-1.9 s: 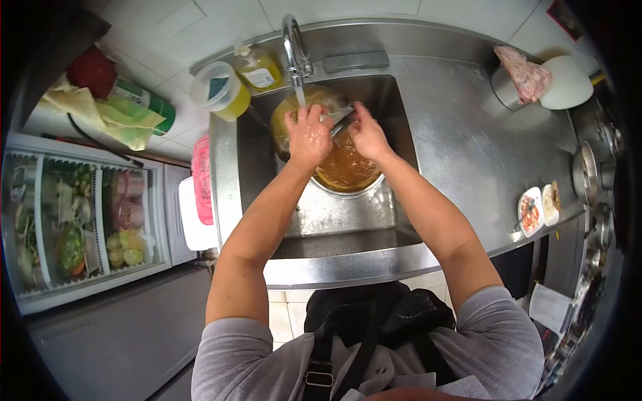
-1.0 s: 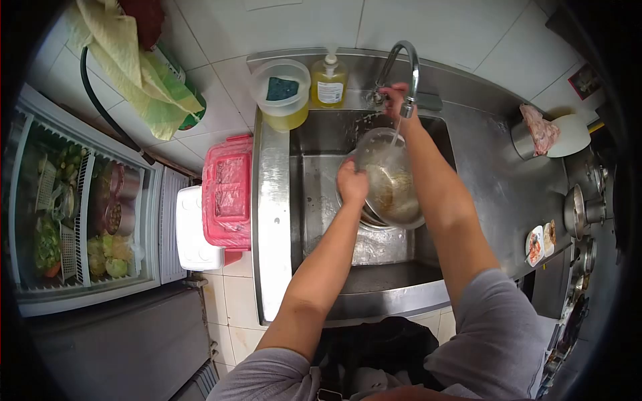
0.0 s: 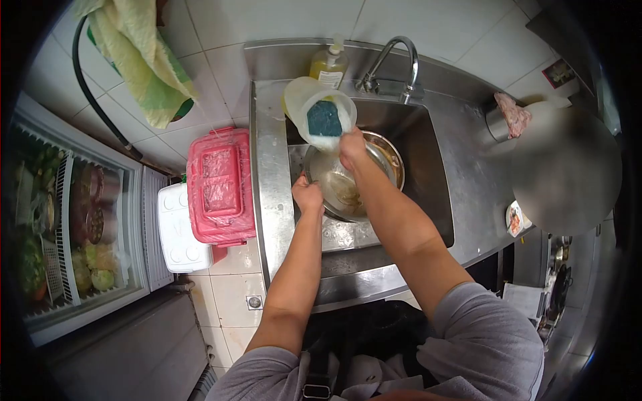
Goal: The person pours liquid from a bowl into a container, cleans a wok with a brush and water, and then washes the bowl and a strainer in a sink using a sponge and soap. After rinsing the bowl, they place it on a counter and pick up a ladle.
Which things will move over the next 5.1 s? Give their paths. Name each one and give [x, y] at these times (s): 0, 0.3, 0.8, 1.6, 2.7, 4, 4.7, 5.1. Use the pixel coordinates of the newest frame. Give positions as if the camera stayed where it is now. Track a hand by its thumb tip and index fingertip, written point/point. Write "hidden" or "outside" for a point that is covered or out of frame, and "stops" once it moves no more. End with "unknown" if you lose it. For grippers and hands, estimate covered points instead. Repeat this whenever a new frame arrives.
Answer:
steel bowl with browned underside: [343, 180] [347, 179] [350, 177] [361, 192] [363, 197] [366, 197] [366, 201] [374, 202]
clear plastic soap tub: [319, 112] [320, 103] [277, 85] [276, 93] stops
blue-green sponge: [324, 118] [324, 118] [316, 104] [300, 75] [338, 200] [348, 208] [359, 226] [338, 195]
left hand: [319, 180]/[318, 166] [325, 184]/[323, 180] [326, 187]/[323, 190] [335, 194]/[330, 184] [331, 202]/[319, 185] [334, 199]/[325, 185] [333, 200]/[325, 184] [340, 202]/[336, 186]
right hand: [337, 127]/[334, 118] [342, 122]/[337, 115] [297, 74]/[304, 68] [318, 88]/[306, 68] [341, 212]/[335, 205] [356, 209]/[349, 200] [363, 230]/[353, 222] [340, 199]/[336, 195]

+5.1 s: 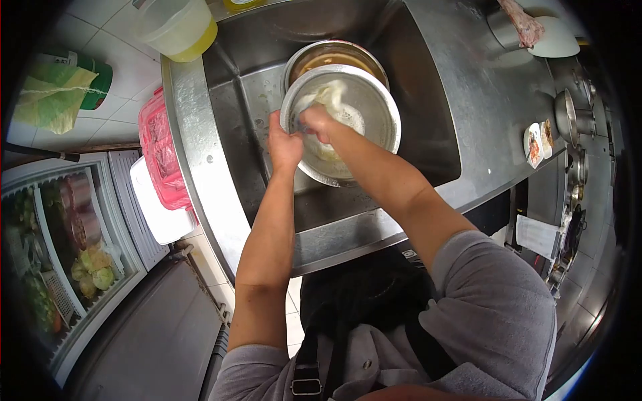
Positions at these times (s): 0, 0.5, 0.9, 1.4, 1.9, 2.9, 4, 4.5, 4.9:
steel bowl with browned underside: [340, 124] [346, 126] [341, 127] [345, 122] [334, 112] [324, 92] [316, 104] [317, 96] [331, 94]
blue-green sponge: [301, 121] [318, 129] [331, 135] [349, 96] [313, 158] [328, 135] hidden [302, 139] [318, 140]
left hand: [292, 132]/[283, 112] [298, 131]/[289, 110] [293, 130]/[282, 109] [301, 126]/[294, 104] [287, 120]/[276, 112] [291, 95]/[280, 86] [273, 111]/[264, 96] [275, 108]/[269, 98] [293, 107]/[281, 95]
right hand: [301, 126]/[297, 123] [324, 127]/[319, 119] [330, 130]/[319, 124] [347, 113]/[343, 109] [315, 145]/[311, 139] [332, 140]/[322, 122] [346, 129]/[340, 121] [302, 150]/[297, 127] [324, 150]/[316, 133]

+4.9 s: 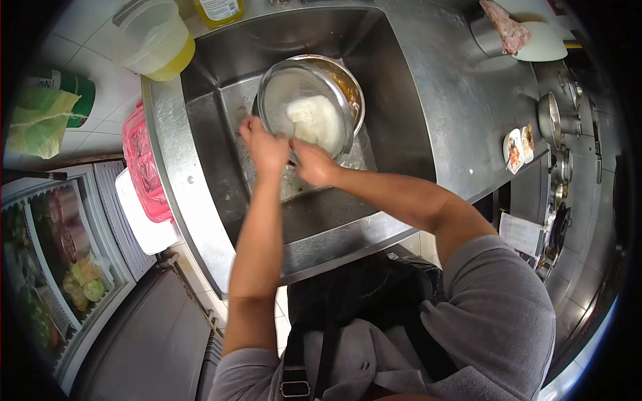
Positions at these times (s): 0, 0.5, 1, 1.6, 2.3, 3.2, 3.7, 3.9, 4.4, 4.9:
steel bowl with browned underside: [305, 112] [308, 127] [292, 125] [304, 132] [297, 129] [316, 138] [311, 130] [305, 131] [304, 133] [299, 132]
blue-green sponge: [294, 157] [323, 99] [324, 131] [325, 175] hidden hidden hidden [301, 131] [334, 76] [335, 90]
left hand: [269, 127]/[257, 115] [266, 138]/[260, 110] [252, 127]/[247, 114] [262, 131]/[256, 108] [256, 120]/[252, 109] [273, 137]/[272, 109] [268, 136]/[262, 124] [261, 136]/[254, 117] [251, 139]/[248, 120] [255, 152]/[249, 138]
right hand: [300, 167]/[292, 150] [330, 127]/[322, 117] [321, 170]/[307, 153] [325, 177]/[319, 162] [318, 173]/[309, 160] [318, 146]/[313, 139] [304, 160]/[295, 149] [299, 140]/[284, 117] [323, 79]/[328, 62] [325, 92]/[335, 74]

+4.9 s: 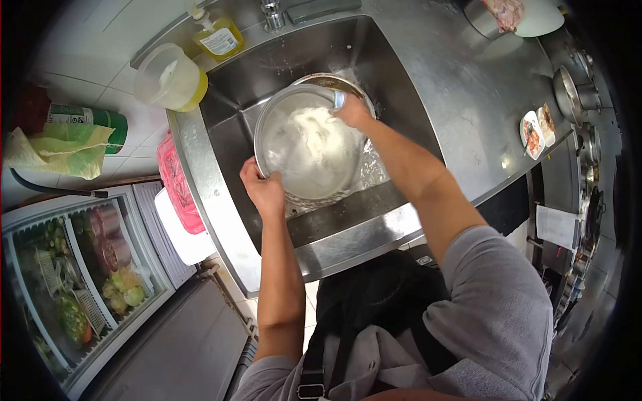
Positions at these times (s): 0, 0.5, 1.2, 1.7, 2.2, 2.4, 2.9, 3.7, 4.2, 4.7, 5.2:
steel bowl with browned underside: [308, 143] [321, 155] [307, 147] [315, 150] [326, 155] [320, 154] [336, 152] [346, 164] [304, 127] [299, 132] [301, 145]
blue-green sponge: [339, 100] [342, 107] [333, 154] hidden hidden hidden [323, 87] [317, 115] [303, 117] [289, 120] [340, 79]
left hand: [268, 165]/[261, 153] [277, 154]/[273, 151] [269, 166]/[263, 155] [279, 165]/[275, 155] [287, 170]/[285, 161] [284, 170]/[280, 162] [324, 143]/[319, 138] [316, 139]/[318, 131] [235, 158]/[239, 145] [267, 123]/[265, 110] [236, 169]/[237, 154]
right hand: [330, 104]/[338, 85] [332, 115]/[344, 100] [330, 142]/[322, 130] [294, 164]/[284, 150] [307, 173]/[304, 168] [317, 199]/[310, 190] [330, 103]/[319, 81] [311, 110]/[316, 86] [358, 80]/[340, 82] [289, 126]/[265, 107] [340, 69]/[325, 79]

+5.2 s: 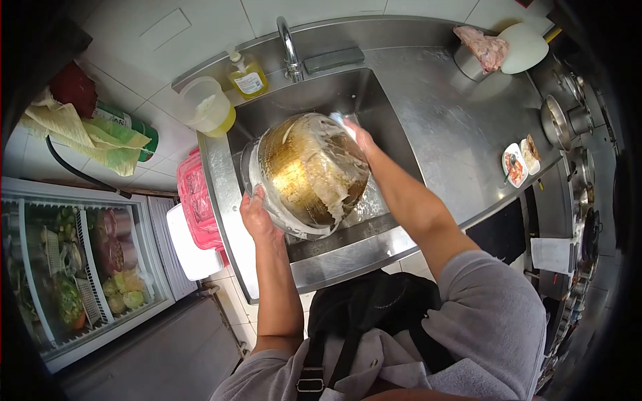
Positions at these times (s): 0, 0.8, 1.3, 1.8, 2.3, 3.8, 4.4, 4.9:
steel bowl with browned underside: [309, 173] [309, 176] [312, 172] [299, 192] [284, 185] [301, 136] [320, 150] [321, 152]
blue-green sponge: [343, 123] [326, 136] [320, 29] [198, 94] [204, 106] stops
left hand: [261, 184]/[262, 174] [272, 178]/[274, 171] [275, 173]/[277, 169] [273, 187]/[275, 181] [262, 182]/[263, 175] [292, 176]/[304, 177] [307, 109]/[293, 100] [312, 117]/[305, 115]
right hand: [343, 116]/[331, 123] [319, 139]/[317, 125] [267, 32]/[270, 42] [182, 113]/[189, 90] [281, 92]/[283, 77] [333, 117]/[331, 113] [336, 132]/[336, 128] [336, 133]/[330, 130]

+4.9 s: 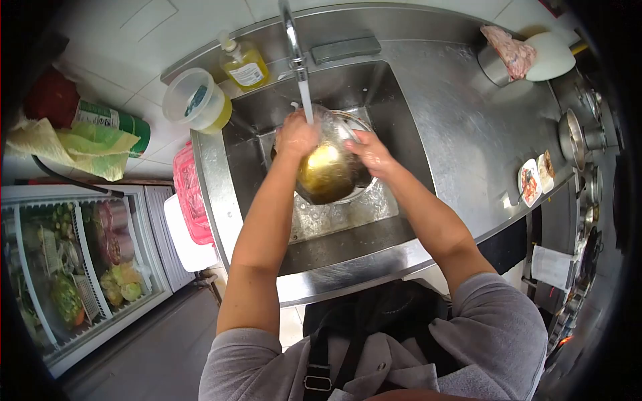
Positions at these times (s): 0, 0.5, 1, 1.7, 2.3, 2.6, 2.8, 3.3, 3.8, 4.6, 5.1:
steel bowl with browned underside: [326, 158] [324, 141] [321, 159] [313, 165] [303, 165] [309, 177] [310, 162] [305, 168] [291, 147] [331, 143] [324, 156]
left hand: [318, 118]/[310, 113] [283, 157]/[289, 153] [314, 121]/[310, 114] [293, 139]/[297, 129] [281, 155]/[280, 141] [284, 157]/[285, 145] [270, 169]/[274, 151] [272, 174]/[272, 169] [300, 171]/[300, 174] [277, 145]/[295, 141] [280, 161]/[278, 154]
right hand: [345, 139]/[338, 134] [367, 130]/[363, 128] [307, 141]/[307, 134] [299, 120]/[301, 112] [308, 120]/[306, 119] [291, 139]/[289, 133] [335, 123]/[336, 111] [299, 129]/[298, 125] [320, 120]/[302, 123] [361, 152]/[354, 133] [313, 194]/[311, 192]

